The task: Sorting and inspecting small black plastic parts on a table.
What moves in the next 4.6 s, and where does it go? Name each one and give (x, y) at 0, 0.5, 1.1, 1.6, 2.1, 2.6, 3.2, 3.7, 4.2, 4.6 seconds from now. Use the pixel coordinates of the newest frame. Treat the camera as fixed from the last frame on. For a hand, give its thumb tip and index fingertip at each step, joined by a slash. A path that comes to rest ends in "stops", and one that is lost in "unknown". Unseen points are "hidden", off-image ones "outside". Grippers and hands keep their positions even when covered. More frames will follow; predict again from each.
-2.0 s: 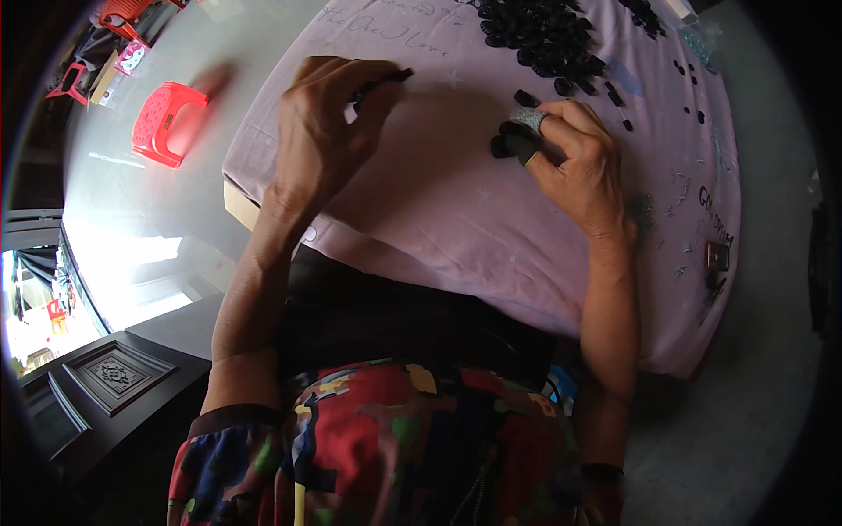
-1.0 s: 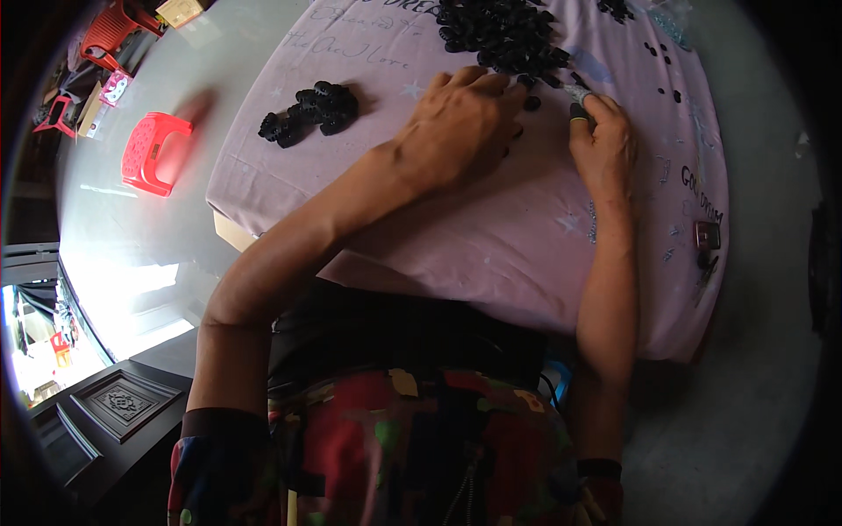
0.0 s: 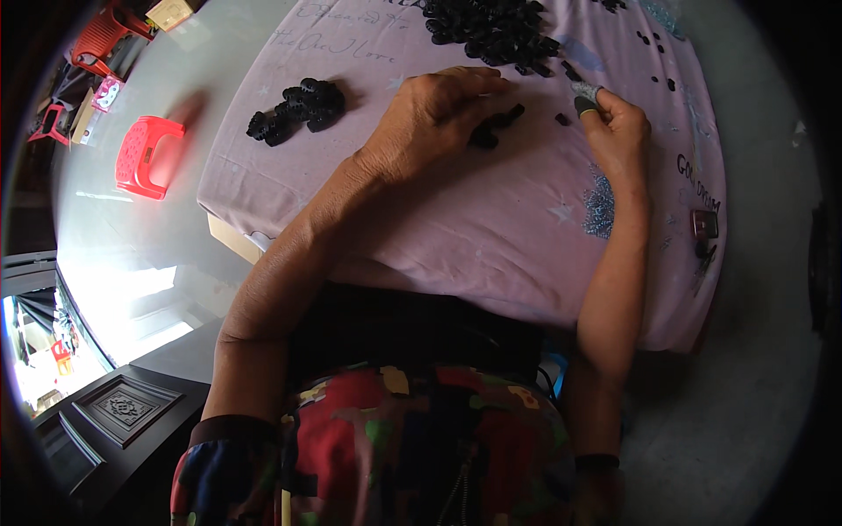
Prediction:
black oval plastic shell: hidden hidden hidden hidden hidden (529, 105) (524, 101) (519, 97) (502, 107) (501, 116)
small black plastic clip: (562, 120) (551, 124) (538, 122) (524, 125) stops
left hand: (488, 103)/(508, 87) (482, 101)/(496, 88) (483, 104)/(495, 89) (495, 116)/(503, 105) (575, 177)/(577, 169) (527, 120)/(530, 106) (516, 102)/(511, 90) (507, 86)/(527, 89) (499, 113)/(515, 92) (497, 121)/(506, 106)
right hand: (583, 109)/(587, 111) (570, 122)/(576, 126) (555, 125)/(554, 130) (569, 115)/(565, 122) (604, 97)/(594, 96) (563, 116)/(556, 128) (570, 102)/(557, 100) (562, 102)/(549, 96) (552, 107)/(538, 88) (534, 112)/(523, 90)

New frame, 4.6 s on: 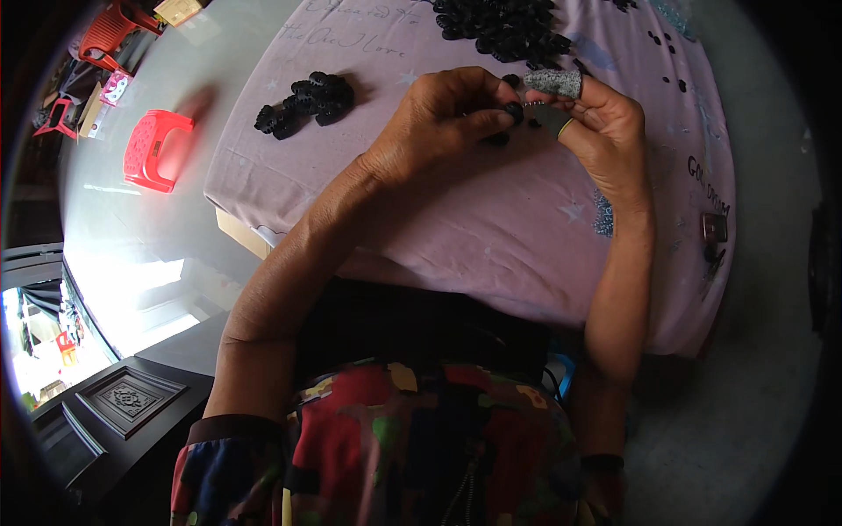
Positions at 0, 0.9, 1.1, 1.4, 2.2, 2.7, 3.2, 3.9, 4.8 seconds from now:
black oval plastic shell: (512, 113) (511, 94) (510, 98) (512, 110) (500, 114) (497, 112) (490, 104) (501, 116) (498, 113)
small black plastic clip: (534, 122) (534, 122) (531, 129) (532, 128) (514, 113) (508, 113) (518, 101) (515, 112) hidden
left hand: (508, 117)/(517, 102) (506, 99)/(519, 91) (505, 100)/(517, 93) (507, 113)/(518, 105) (493, 117)/(504, 109) (488, 115)/(500, 105) (486, 110)/(498, 100) (494, 118)/(504, 110) (489, 116)/(494, 110)
right hand: (545, 109)/(534, 87) (562, 103)/(552, 81) (552, 124)/(547, 112) (548, 131)/(546, 120) (525, 119)/(518, 106) (525, 123)/(531, 116) (539, 109)/(529, 106) (539, 117)/(521, 105) (521, 115)/(511, 112)

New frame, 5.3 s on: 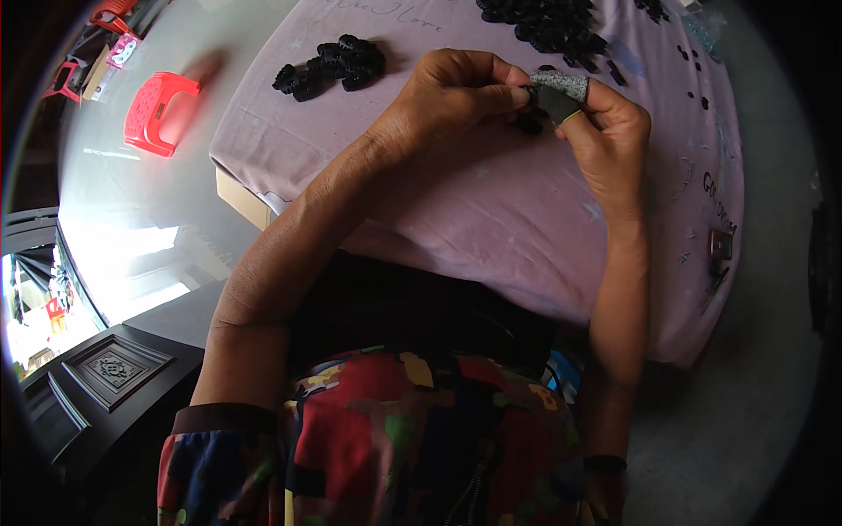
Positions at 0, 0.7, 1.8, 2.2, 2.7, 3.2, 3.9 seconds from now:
right hand: (553, 97)/(543, 91) (528, 103)/(539, 75) (549, 101)/(543, 82) (548, 106)/(540, 87) (562, 107)/(551, 91) (565, 107)/(555, 86) (556, 109)/(548, 99)

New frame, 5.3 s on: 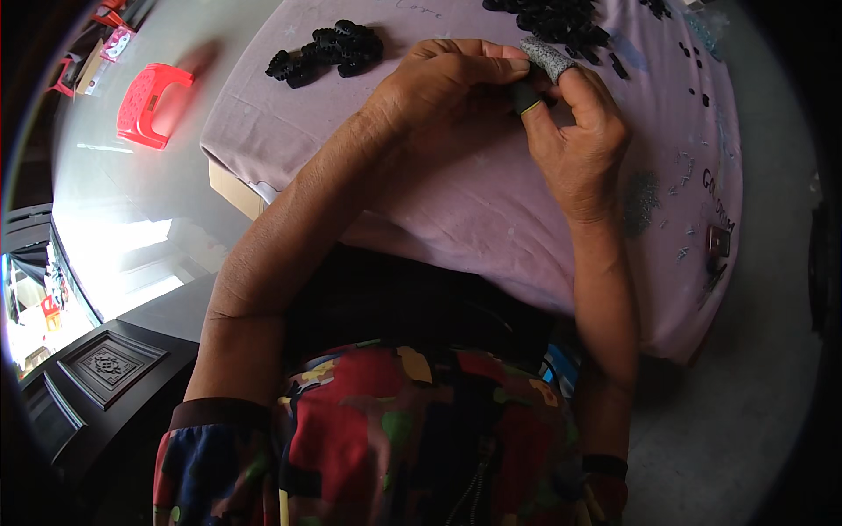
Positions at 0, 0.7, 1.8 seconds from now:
black oval plastic shell: (533, 71) (537, 71) (536, 88)
left hand: (516, 59)/(528, 64) (519, 62)/(536, 67) (525, 84)/(533, 85)
right hand: (531, 92)/(535, 56) (523, 92)/(534, 60) (550, 94)/(552, 77)

